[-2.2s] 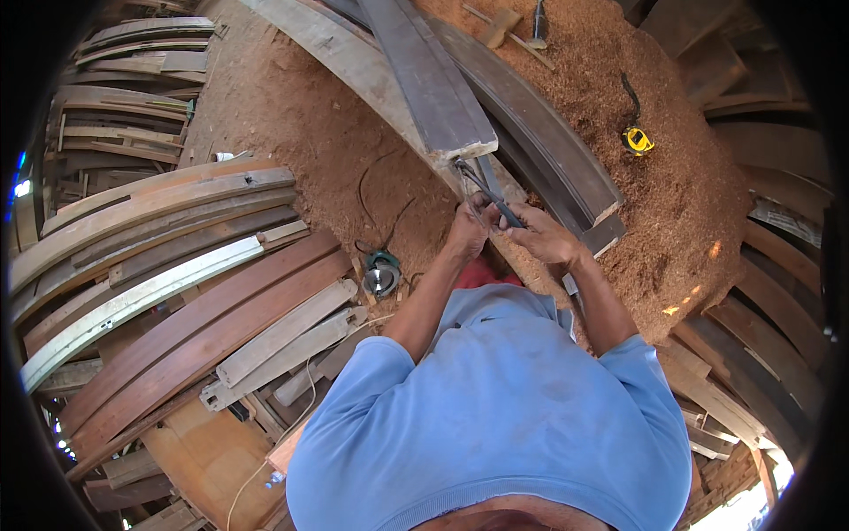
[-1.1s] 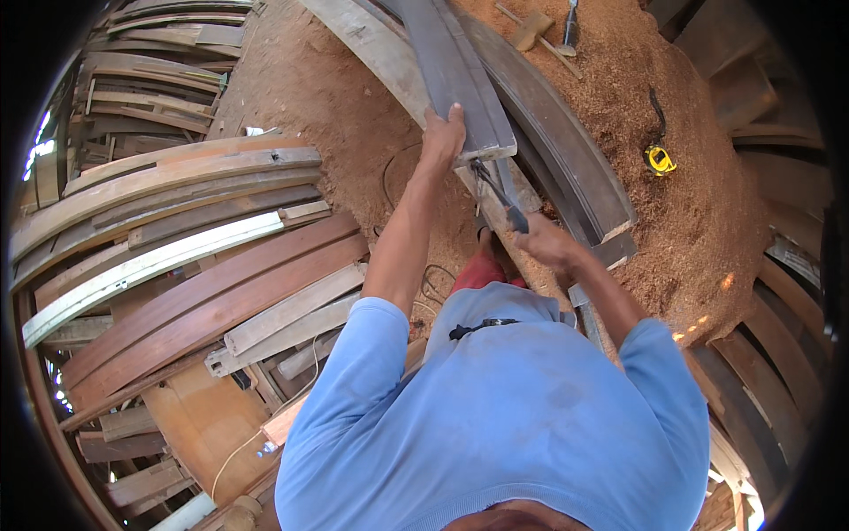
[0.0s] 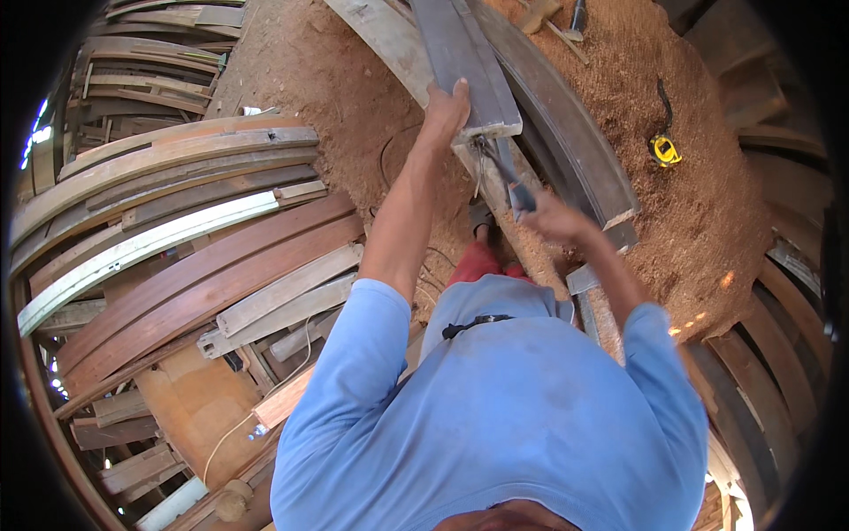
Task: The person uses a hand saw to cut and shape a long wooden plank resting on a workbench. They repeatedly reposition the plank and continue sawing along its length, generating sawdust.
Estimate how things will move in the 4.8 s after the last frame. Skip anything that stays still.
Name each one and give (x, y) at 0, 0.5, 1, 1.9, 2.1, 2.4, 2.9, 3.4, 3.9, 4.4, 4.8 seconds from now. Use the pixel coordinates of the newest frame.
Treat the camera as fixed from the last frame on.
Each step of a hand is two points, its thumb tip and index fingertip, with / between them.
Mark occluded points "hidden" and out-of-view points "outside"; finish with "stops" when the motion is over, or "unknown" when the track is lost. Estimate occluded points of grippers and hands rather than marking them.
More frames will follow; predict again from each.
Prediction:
dark gray wooden plank: (467, 64) (466, 66) (469, 68) (473, 69) (472, 70) (479, 71) (481, 71) (474, 67) (478, 78) (479, 72) (479, 79)
long-handled black pincers: (507, 175) (493, 189) (501, 184) (509, 179) (512, 173) (524, 165) (536, 170) (519, 173) (496, 192) stops
left hand: (461, 80)/(435, 83) (462, 84)/(436, 86) (465, 82)/(439, 82) (468, 81)/(438, 83) (469, 82)/(439, 83) (473, 81)/(442, 81) (479, 81)/(447, 81) (472, 82)/(442, 82) (467, 84)/(446, 84) stops
right hand: (521, 217)/(520, 211) (498, 232)/(489, 220) (515, 225)/(509, 221) (520, 222)/(514, 210) (527, 218)/(529, 211) (541, 215)/(542, 209) (548, 211)/(549, 208) (531, 218)/(534, 216) (491, 237)/(484, 224) (519, 225)/(512, 216) (506, 228)/(494, 218)

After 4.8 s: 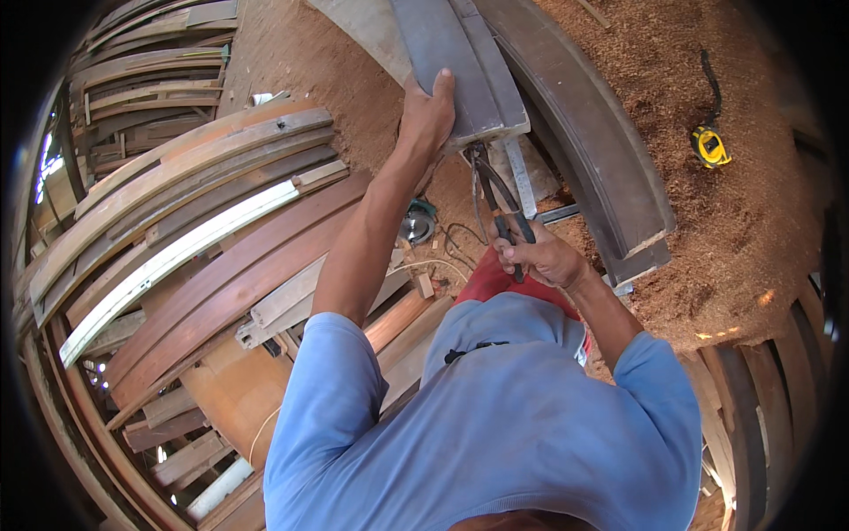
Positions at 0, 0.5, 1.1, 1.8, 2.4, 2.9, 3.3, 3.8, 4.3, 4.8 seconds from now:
dark gray wooden plank: (462, 66) (459, 61) (462, 62) (462, 66) (465, 63) (465, 64) (468, 68) (468, 63) (467, 47) (423, 42)
long-handled black pincers: (500, 199) (499, 198) (505, 193) (504, 196) (503, 195) (503, 194) (509, 197) (515, 189) (521, 179) (482, 199)
left hand: (444, 71)/(433, 70) (446, 74)/(436, 70) (446, 68)/(438, 68) (447, 70)/(438, 68) (446, 63)/(437, 63) (445, 63)/(437, 64) (447, 66)/(432, 67) (449, 65)/(433, 66) (458, 64)/(431, 63) (433, 78)/(402, 76)
right hand: (506, 252)/(495, 234) (516, 255)/(500, 236) (516, 255)/(500, 235) (515, 251)/(504, 231) (519, 253)/(500, 237) (516, 251)/(501, 232) (520, 251)/(510, 235) (531, 249)/(523, 222) (540, 242)/(536, 227) (496, 267)/(491, 234)

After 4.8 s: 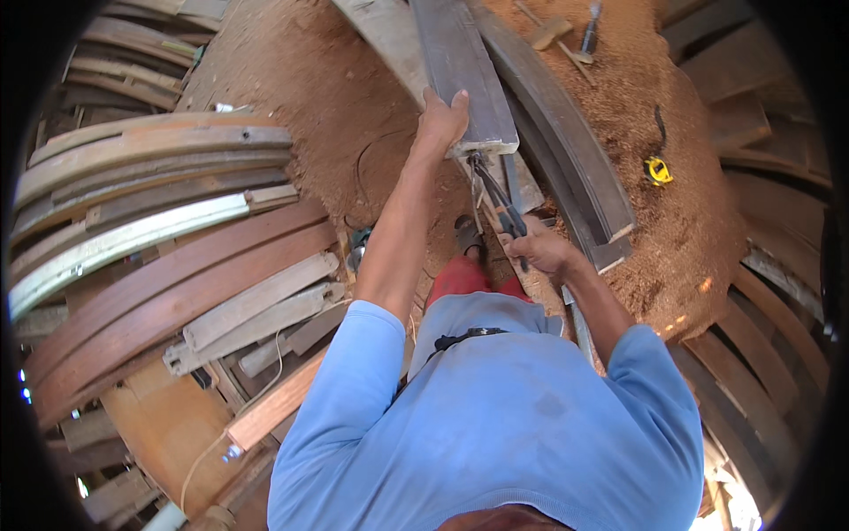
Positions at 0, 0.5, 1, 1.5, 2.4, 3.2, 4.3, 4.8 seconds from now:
dark gray wooden plank: (462, 69) (459, 81) (473, 87) (479, 82) (473, 82) (473, 73) stops
long-handled black pincers: (497, 199) (495, 195) (506, 187) (515, 188) (508, 201) (520, 193) (514, 199) (543, 179)
right hand: (508, 256)/(500, 232) (515, 242)/(508, 234) (531, 236)/(525, 228) (534, 237)/(530, 230) (519, 247)/(511, 233) (536, 237)/(526, 226) (528, 245)/(518, 232) (579, 215)/(576, 208)

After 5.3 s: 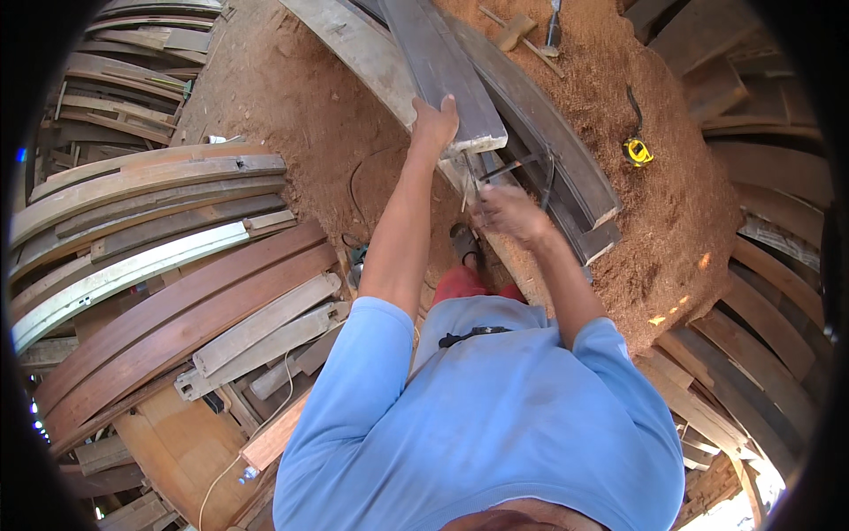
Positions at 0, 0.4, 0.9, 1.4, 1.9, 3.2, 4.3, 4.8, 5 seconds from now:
dark gray wooden plank: (444, 69) (448, 70) (446, 66) (447, 68) (436, 59) (428, 90) (433, 83) (435, 77) (433, 76)
thin dark metal rod: (472, 179) (481, 174) (474, 172) (482, 174) (467, 178) (460, 213) (458, 198) stops
left hand: (451, 98)/(412, 100) (459, 100)/(419, 100) (460, 96)/(416, 93) (465, 102)/(419, 98) (456, 105)/(407, 100) (442, 144)/(436, 154) (436, 131)/(439, 134) (454, 122)/(411, 114) (457, 121)/(403, 113)
right hand: (492, 187)/(488, 196) (481, 190)/(480, 202) (476, 179)/(479, 188) (480, 181)/(487, 195) (457, 189)/(467, 200) (444, 227)/(452, 236) (445, 211)/(453, 222) (451, 204)/(454, 212) (447, 205)/(449, 215)

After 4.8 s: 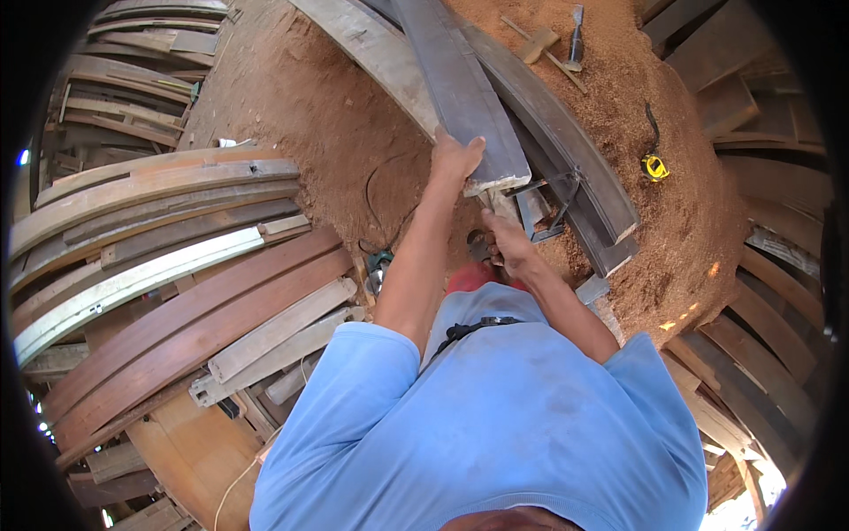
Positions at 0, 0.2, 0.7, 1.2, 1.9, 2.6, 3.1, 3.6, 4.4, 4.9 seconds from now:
dark gray wooden plank: (464, 90) (464, 91) (468, 88) (448, 48) (469, 72) (470, 79) (469, 82) (468, 76) (507, 117) (480, 122)
thin dark metal rod: (490, 203) (488, 209) (513, 213) (522, 195) (513, 197) (500, 198) (505, 206) (515, 208) (518, 214) (517, 227)
left hand: (483, 137)/(439, 126) (487, 137)/(433, 127) (511, 145)/(451, 133) (514, 131)/(456, 122) (493, 136)/(495, 139) (484, 130)/(471, 133) (503, 138)/(448, 128) (499, 136)/(450, 122) (511, 171)/(513, 147) (507, 187)/(507, 170)
right hand: (480, 218)/(482, 225) (476, 219)/(478, 229) (497, 243)/(503, 239) (513, 216)/(517, 220) (507, 216)/(512, 224) (490, 209)/(490, 222) (493, 220)/(492, 232) (507, 235)/(509, 224) (523, 260)/(543, 232) (528, 285)/(560, 275)

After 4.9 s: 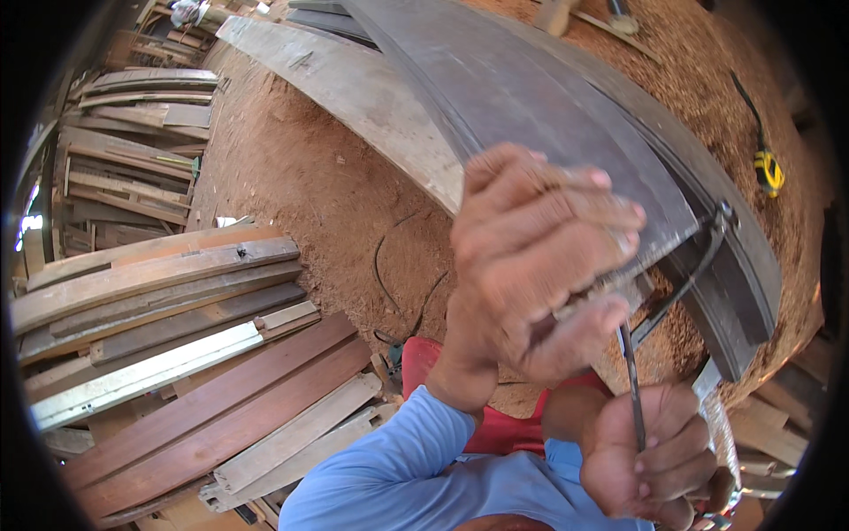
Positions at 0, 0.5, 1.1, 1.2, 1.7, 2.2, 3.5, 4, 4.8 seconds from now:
dark gray wooden plank: (511, 113) (460, 56) outside outside (421, 7) (399, 12) (442, 18) (445, 16) (461, 27)
long-handled black pincers: (690, 272) (690, 272) (690, 272) (690, 272) (690, 272) (690, 272) (690, 272) (690, 272) (680, 255)
thin dark metal rod: (633, 378) (642, 377) (620, 295) (615, 295) (581, 258) (592, 272) (575, 274) (597, 272) (580, 266)
left hand: (625, 302)/(610, 245) (605, 280)/(598, 276) (570, 209)/(578, 201) (556, 185)/(556, 154) (492, 132)/(510, 141) (512, 146)/(535, 133) (510, 139)/(444, 152) (514, 140)/(445, 151) (610, 344)/(586, 295)

